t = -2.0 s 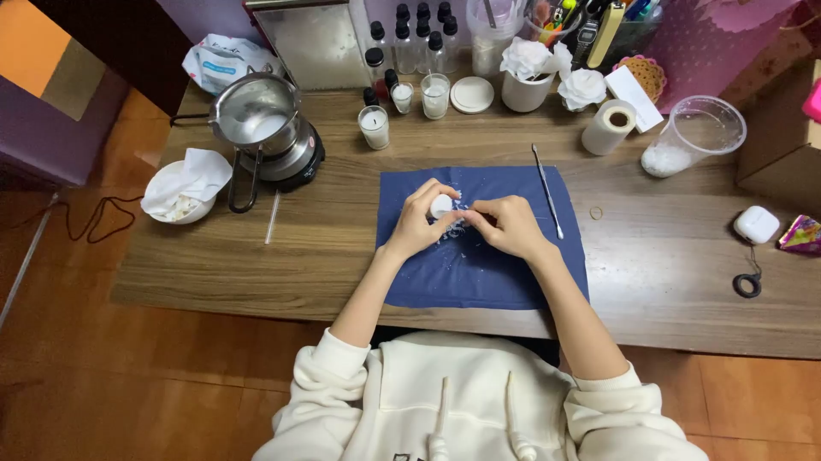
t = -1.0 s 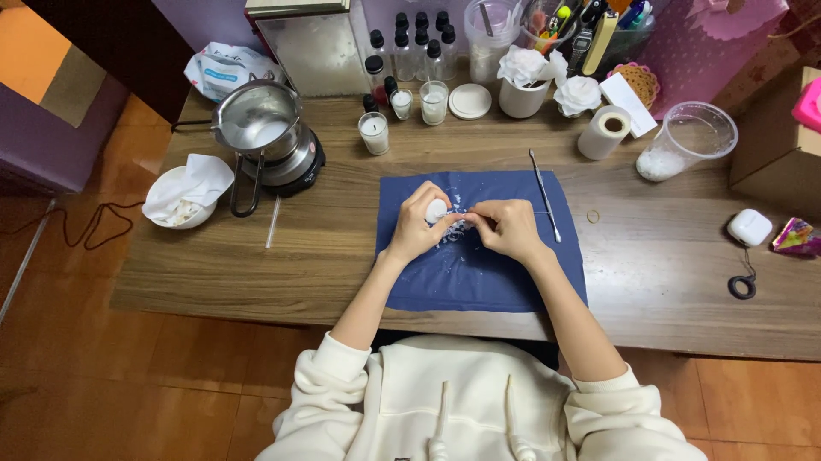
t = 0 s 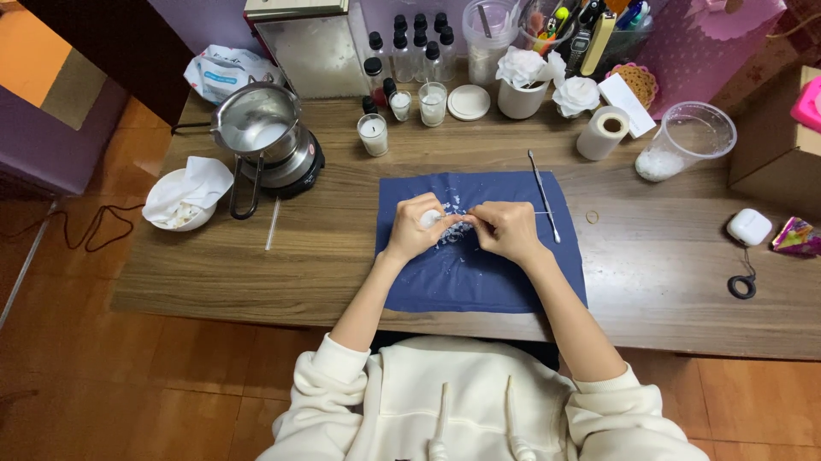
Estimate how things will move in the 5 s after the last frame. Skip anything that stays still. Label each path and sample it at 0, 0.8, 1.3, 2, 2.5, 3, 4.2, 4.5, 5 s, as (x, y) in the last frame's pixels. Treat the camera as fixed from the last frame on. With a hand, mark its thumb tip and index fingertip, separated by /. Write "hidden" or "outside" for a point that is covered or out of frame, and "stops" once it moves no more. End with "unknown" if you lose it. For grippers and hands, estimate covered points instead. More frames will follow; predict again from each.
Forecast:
left hand: (463, 217)/(439, 222) (443, 198)/(438, 208) (461, 220)/(447, 192) (461, 217)/(446, 197) (461, 216)/(450, 197) (464, 221)/(448, 203) (456, 210)/(443, 202) (466, 222)/(450, 191) (459, 212)/(447, 201)

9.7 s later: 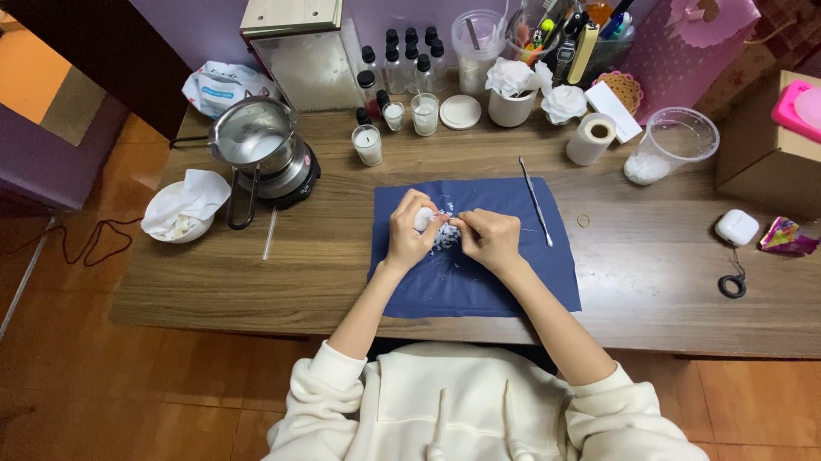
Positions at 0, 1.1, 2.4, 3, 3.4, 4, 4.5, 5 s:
small white candle: (425, 219) (426, 219) (421, 217) (426, 209) (432, 203) (423, 206) (427, 211) (430, 214)
left hand: (448, 212)/(435, 215) (447, 213)/(439, 216) (445, 210)/(440, 211) (433, 222)/(428, 189) (427, 205)/(441, 193) (438, 209)/(434, 200) (450, 222)/(434, 206) (454, 227)/(439, 209)
right hand: (454, 217)/(461, 225) (455, 218)/(460, 224) (461, 211)/(468, 212) (466, 205)/(471, 210) (462, 208)/(463, 213) (455, 215)/(462, 224) (455, 219)/(458, 230) (453, 222)/(456, 237)

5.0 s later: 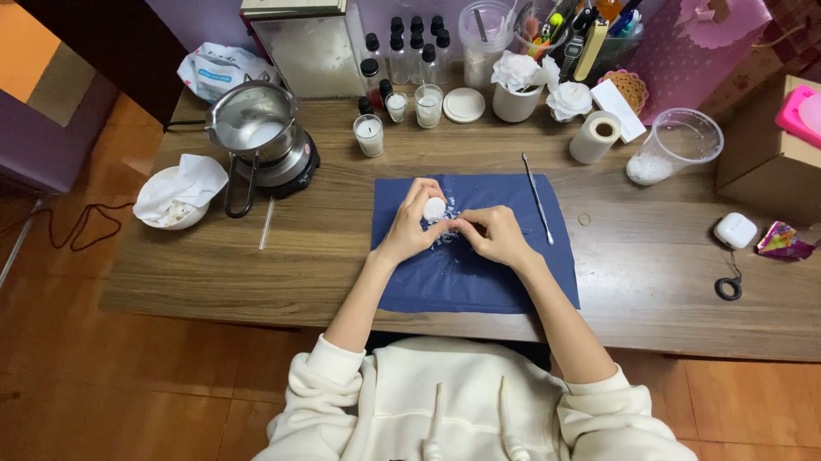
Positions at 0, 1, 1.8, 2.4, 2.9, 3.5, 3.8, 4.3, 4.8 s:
left hand: (458, 222)/(443, 204) (456, 212)/(440, 206) (456, 214)/(440, 200) (452, 210)/(434, 205) (448, 209)/(436, 201) (451, 214)/(438, 205) (448, 205)/(434, 202) (453, 207)/(439, 214) (450, 213)/(436, 231)
right hand: (457, 217)/(458, 233) (455, 215)/(457, 222) (457, 217)/(457, 223) (451, 215)/(452, 219) (450, 216)/(450, 219) (450, 219)/(450, 225) (448, 215)/(448, 217) (458, 212)/(459, 217) (463, 213)/(452, 219)

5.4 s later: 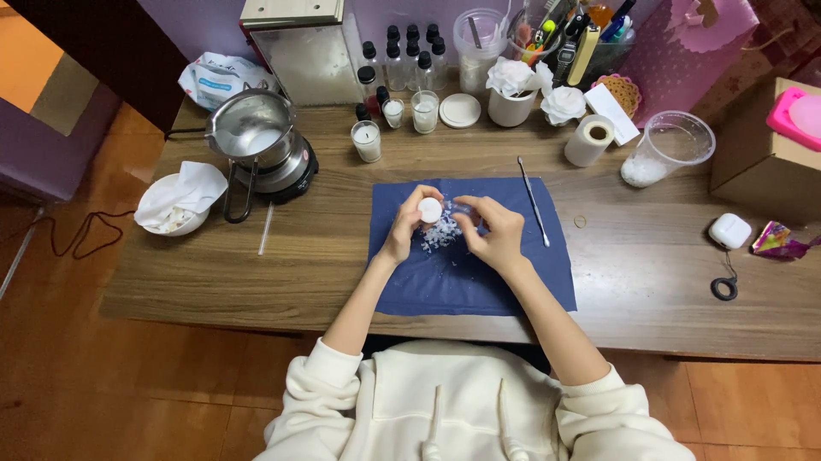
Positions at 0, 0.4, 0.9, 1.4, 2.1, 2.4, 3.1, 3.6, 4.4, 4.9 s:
left hand: (420, 211)/(439, 199) (441, 213)/(454, 209) (439, 211)/(428, 188) (414, 198)/(435, 193) (456, 228)/(438, 212) (454, 223)/(439, 209) (452, 219)/(435, 207) (451, 223)/(440, 214) (450, 215)/(435, 217) (451, 218)/(436, 223)
right hand: (454, 210)/(454, 202) (453, 217)/(447, 209) (465, 202)/(461, 207) (461, 205)/(461, 212) (457, 214)/(455, 223) (455, 221)/(451, 224) (451, 219)/(452, 226) (453, 222)/(451, 229) (451, 217)/(453, 223) (454, 218)/(456, 224)

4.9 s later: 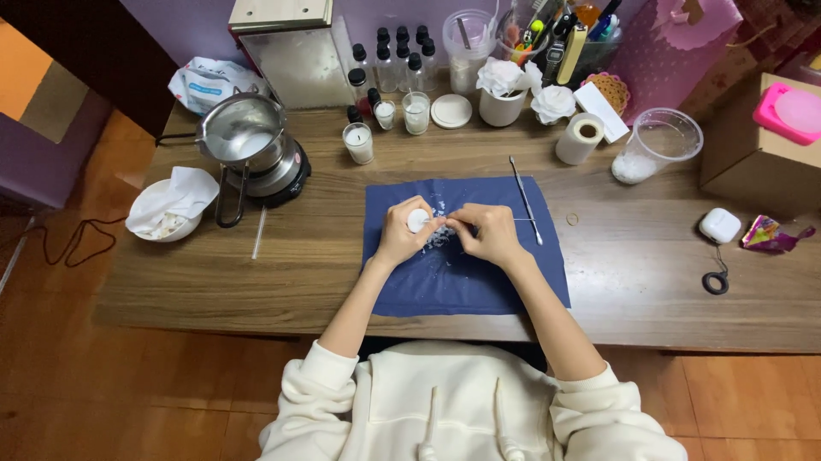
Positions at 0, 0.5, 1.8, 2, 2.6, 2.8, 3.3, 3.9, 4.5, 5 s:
thin metal scraping tool: (484, 219) (484, 219) (490, 220) (488, 219) (490, 215) (484, 220) (468, 229) (473, 225) (470, 225) (479, 222)
left hand: (445, 217)/(430, 223) (445, 218)/(433, 213) (447, 220)/(430, 234) (448, 222)/(431, 229) (433, 211)/(432, 197) (442, 226)/(430, 196) (444, 220)/(430, 208) (445, 218)/(428, 209) (445, 222)/(430, 214) (444, 218)/(426, 223)
right hand: (448, 218)/(450, 224) (448, 221)/(450, 225) (461, 215)/(462, 226) (459, 211)/(461, 224) (459, 214)/(463, 214) (450, 215)/(450, 220) (441, 229)/(443, 244) (446, 223)/(442, 224) stops

